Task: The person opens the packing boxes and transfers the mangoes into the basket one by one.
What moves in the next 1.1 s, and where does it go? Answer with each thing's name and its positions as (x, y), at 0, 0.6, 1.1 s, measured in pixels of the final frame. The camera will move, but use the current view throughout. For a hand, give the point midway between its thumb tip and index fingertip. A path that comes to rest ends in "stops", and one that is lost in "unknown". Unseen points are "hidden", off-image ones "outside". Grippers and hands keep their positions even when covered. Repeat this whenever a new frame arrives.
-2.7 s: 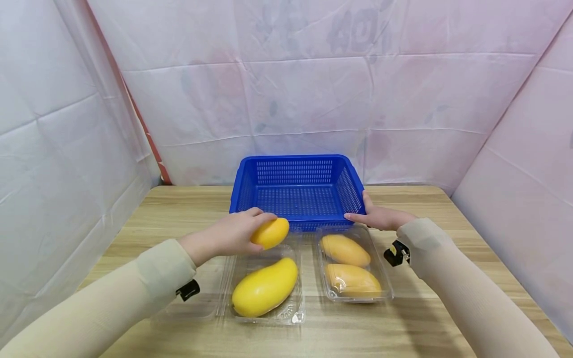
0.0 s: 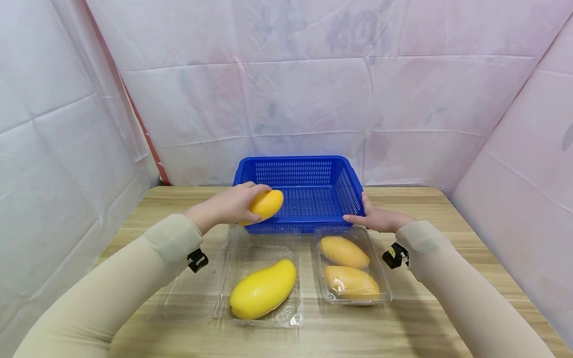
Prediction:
left hand: (275, 206) (279, 200) (281, 196)

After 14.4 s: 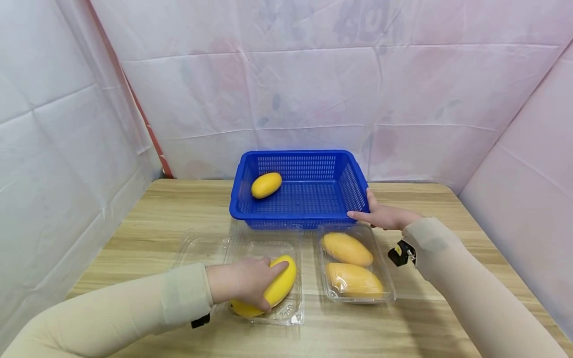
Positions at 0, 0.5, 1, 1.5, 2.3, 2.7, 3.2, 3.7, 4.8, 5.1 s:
large yellow mango: (264, 287) (265, 285) (266, 280) (265, 277) (265, 272) (265, 269) (265, 265) (265, 263) (264, 257) (264, 256)
left hand: (287, 292) (289, 290) (288, 284) (288, 280) (287, 275) (287, 271) (287, 267) (287, 264) (286, 258) (286, 258)

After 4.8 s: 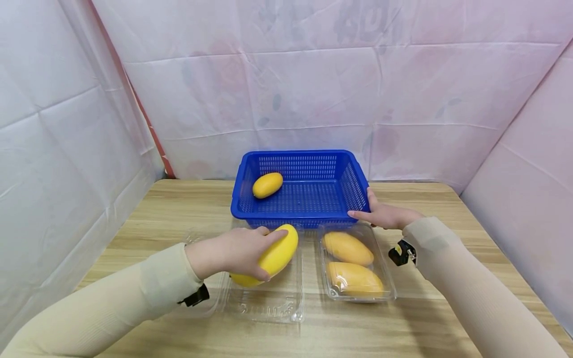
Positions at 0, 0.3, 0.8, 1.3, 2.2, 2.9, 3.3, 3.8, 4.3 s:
large yellow mango: (265, 256) (265, 255) (265, 253) (265, 251) (265, 246) (264, 245) (264, 240) (266, 228) (266, 211)
left hand: (287, 257) (286, 257) (286, 254) (286, 252) (286, 247) (286, 245) (287, 241) (288, 226) (288, 205)

